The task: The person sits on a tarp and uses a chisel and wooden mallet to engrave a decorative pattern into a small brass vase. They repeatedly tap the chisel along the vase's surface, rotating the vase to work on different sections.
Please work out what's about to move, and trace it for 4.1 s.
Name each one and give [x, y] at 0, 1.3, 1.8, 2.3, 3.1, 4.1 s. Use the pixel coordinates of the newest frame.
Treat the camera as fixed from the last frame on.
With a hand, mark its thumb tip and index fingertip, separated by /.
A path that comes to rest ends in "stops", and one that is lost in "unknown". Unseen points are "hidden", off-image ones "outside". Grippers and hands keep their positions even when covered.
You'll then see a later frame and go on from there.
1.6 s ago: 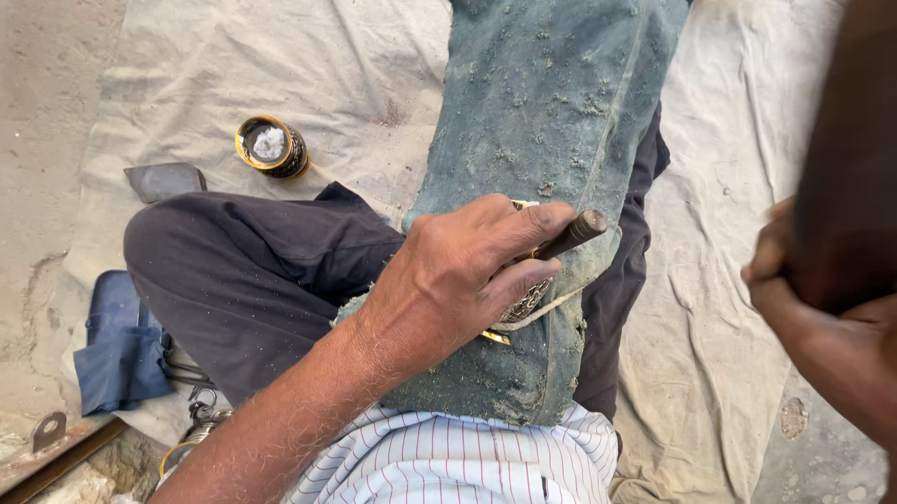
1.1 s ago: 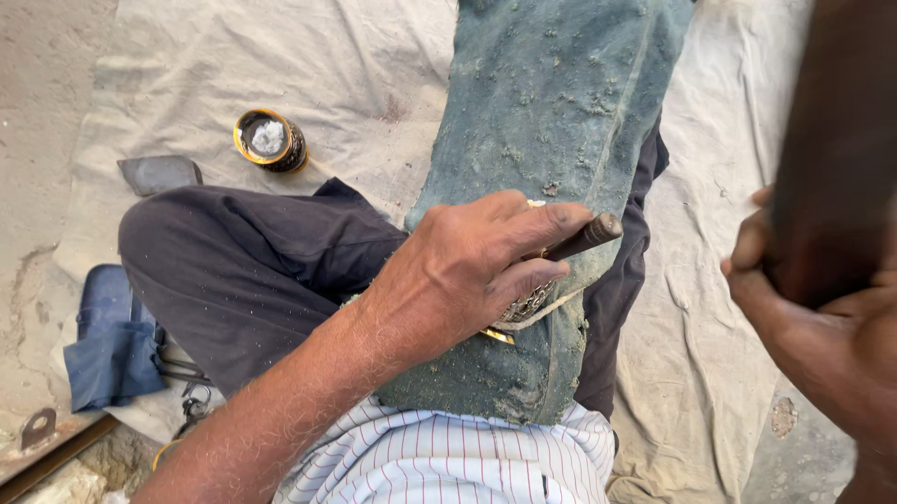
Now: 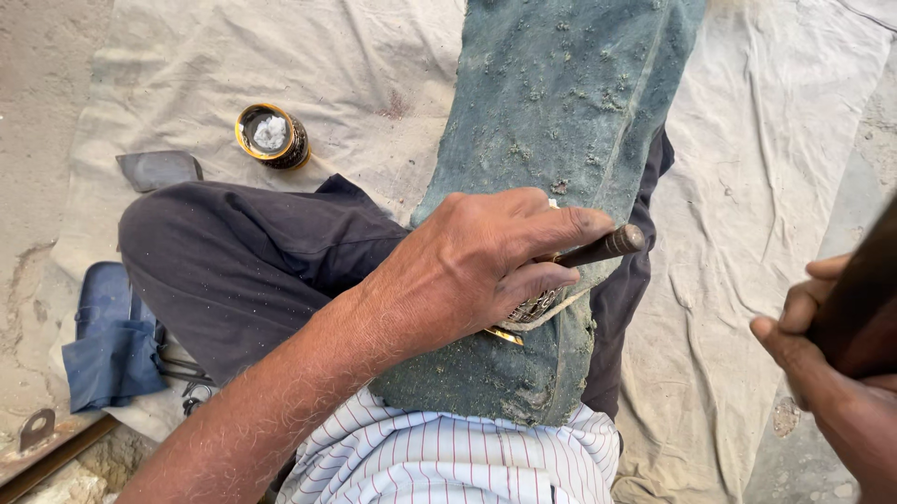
dark metal chisel: [589, 251] [584, 258] [588, 248] [587, 220] [612, 250] [618, 250]
wooden mallet stick: [862, 308] [754, 300] [847, 379] [841, 348] [749, 288] [827, 305]
left hand: [574, 282]/[607, 218] [570, 286]/[604, 219] [570, 281]/[600, 217] [573, 264]/[597, 194] [585, 281]/[629, 224] [589, 281]/[644, 225]
right hand: [765, 327]/[802, 288] [798, 348]/[819, 343] [823, 340]/[851, 345] [805, 319]/[847, 277] [699, 377]/[746, 306] [725, 374]/[760, 303]

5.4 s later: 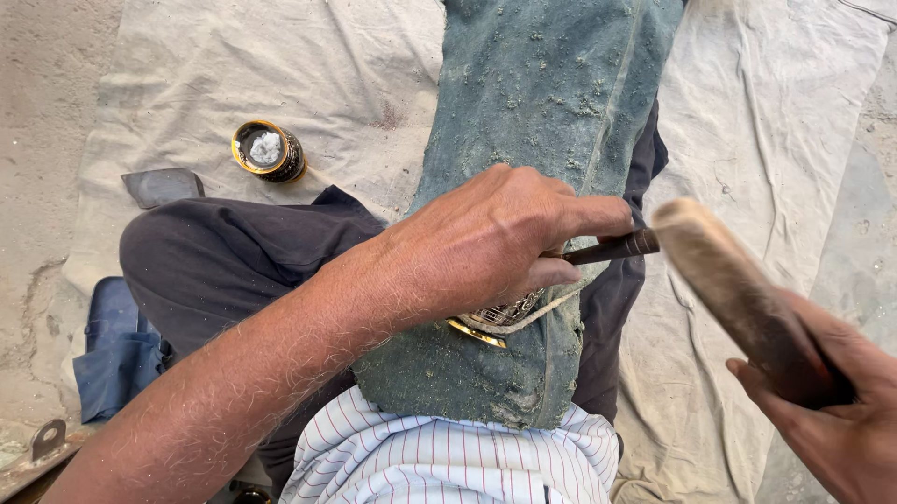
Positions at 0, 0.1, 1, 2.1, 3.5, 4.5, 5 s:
wooden mallet stick: [747, 304] [838, 311] [853, 296] [854, 382] [760, 300] [875, 287] [866, 274]
right hand: [733, 364]/[779, 288] [737, 366]/[782, 288] [747, 359]/[782, 333] [740, 361]/[775, 346] [751, 356]/[793, 282] [763, 344]/[802, 309] [761, 352]/[790, 364]

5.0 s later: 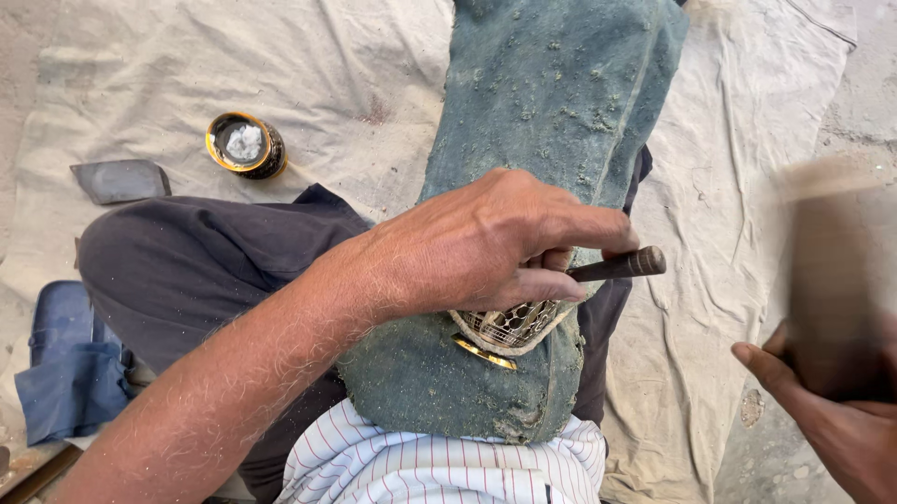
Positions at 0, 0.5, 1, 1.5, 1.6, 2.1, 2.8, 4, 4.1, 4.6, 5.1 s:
dark metal chisel: [608, 267] [609, 265] [608, 265] [607, 262] [606, 264] [604, 263] [591, 261] [565, 258] [561, 251] [579, 275] [581, 267]
wooden mallet stick: [833, 287] [839, 338] [779, 290] [832, 329] [758, 295] [834, 257] [841, 349] [831, 433] [852, 360] [878, 330] [865, 427]
left hand: [584, 305]/[633, 245] [583, 303]/[628, 248] [583, 301]/[632, 242] [587, 302]/[637, 241] [585, 302]/[633, 245] [585, 301]/[637, 240] [579, 307]/[601, 244] [553, 304]/[573, 235] [557, 303]/[573, 232] [562, 308]/[593, 242] [566, 306]/[590, 246]
right hand: [736, 357]/[761, 368] [744, 358]/[771, 320] [750, 351]/[775, 358] [743, 356]/[760, 354] [744, 357]/[758, 349] [771, 341]/[831, 279] [753, 338]/[815, 281] [819, 296]/[819, 300] [756, 334]/[772, 330] [780, 336]/[802, 343] [768, 336]/[793, 307]

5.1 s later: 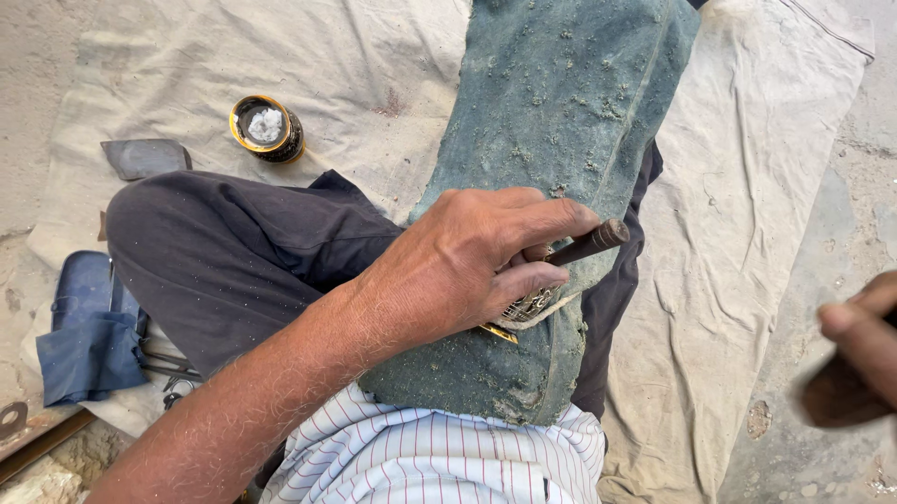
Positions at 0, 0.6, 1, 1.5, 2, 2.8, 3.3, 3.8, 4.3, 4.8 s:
dark metal chisel: [582, 246] [416, 237] [485, 231] [353, 218] [263, 158] [416, 206] [440, 213] [517, 229] [571, 252] [592, 271]
wooden mallet stick: [848, 385] [632, 366] [632, 366] [632, 366] [592, 330] [575, 285] [587, 287] [603, 337] [712, 343] [874, 304]
engraved black and brass vase: [527, 294] [527, 294] [516, 273] [541, 277] stops
left hand: [565, 285]/[590, 226] [437, 258]/[439, 232] [519, 306]/[489, 227] [344, 242]/[340, 215] [259, 175]/[275, 152] [421, 183]/[431, 208] [450, 220]/[445, 234] [518, 279]/[526, 243] [556, 289]/[588, 233] [561, 296]/[606, 251]
right hand: [772, 338]/[799, 310] [595, 375]/[607, 352] [529, 345]/[563, 270] [563, 343]/[588, 294] [521, 344]/[555, 303] [516, 298]/[543, 265] [541, 294]/[568, 260] [533, 347]/[565, 314] [580, 362]/[587, 316] [617, 379]/[651, 341]

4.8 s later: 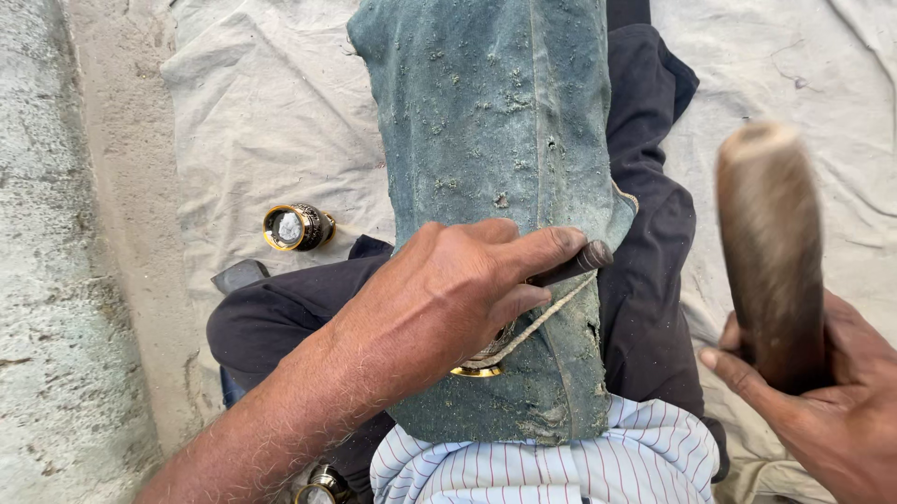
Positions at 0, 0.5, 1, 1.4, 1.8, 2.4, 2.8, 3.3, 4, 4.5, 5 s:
dark metal chisel: [569, 267] [563, 269] [560, 274] [495, 269] [535, 285] [544, 283] [548, 282] [551, 275] [544, 273] stops
wooden mallet stick: [774, 259] [877, 334] hidden [729, 335] [815, 304] [615, 318] hidden hidden [825, 285] [819, 195] [735, 256]
left hand: [545, 304]/[576, 241] [538, 302]/[571, 239] [536, 306]/[567, 249] [505, 297]/[507, 247] [523, 309]/[537, 253] [524, 314]/[539, 253] [533, 318]/[536, 264] [534, 310]/[541, 258] [534, 308]/[539, 251] [530, 305]/[538, 240] [530, 309]/[536, 250]
right hand: [712, 357]/[743, 300] [735, 350]/[782, 283] [725, 331]/[773, 281] [689, 335]/[706, 296] [733, 352]/[747, 310] [763, 302]/[778, 259] [723, 292]/[722, 237] [743, 301]/[738, 240] [805, 297]/[810, 255] [805, 294]/[809, 268] [797, 283]/[805, 221]

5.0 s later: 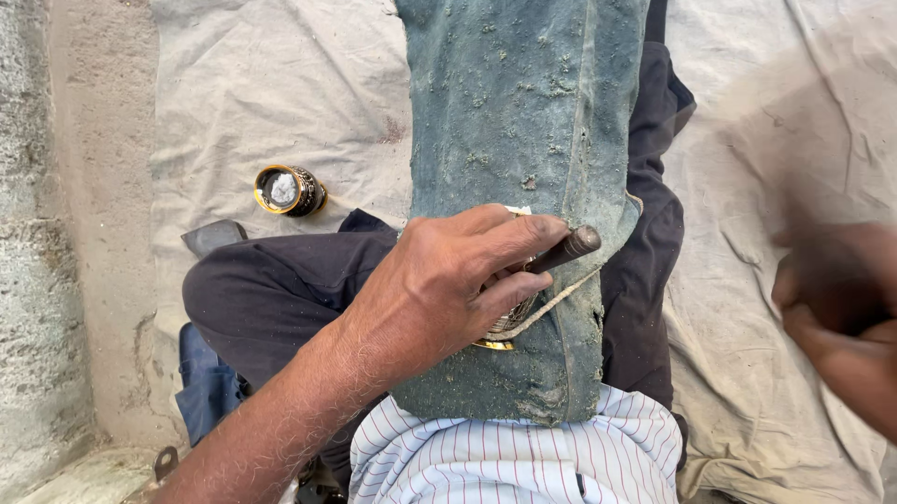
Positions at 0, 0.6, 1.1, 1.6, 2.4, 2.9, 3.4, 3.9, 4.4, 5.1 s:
dark metal chisel: [561, 252] [564, 248] [560, 259] [562, 258] [535, 215] [540, 221] [546, 226] stops
wooden mallet stick: [827, 224] [734, 253] [775, 242] [872, 217] [781, 192] [749, 158] [852, 145] [860, 145] [833, 152] [855, 139]
left hand: [547, 288]/[562, 231] [548, 286]/[568, 228] [542, 295]/[566, 230] [545, 293]/[575, 229] [542, 257]/[538, 192] [541, 262]/[544, 192] [544, 261]/[544, 199] stops
right hand: [770, 294]/[785, 238] [781, 300]/[785, 289] [792, 308]/[786, 313] [788, 322]/[801, 278] [759, 300]/[781, 271] [782, 281]/[762, 249] [788, 272]/[794, 202] [787, 262]/[782, 208] [791, 267]/[782, 222] [780, 252]/[796, 179]

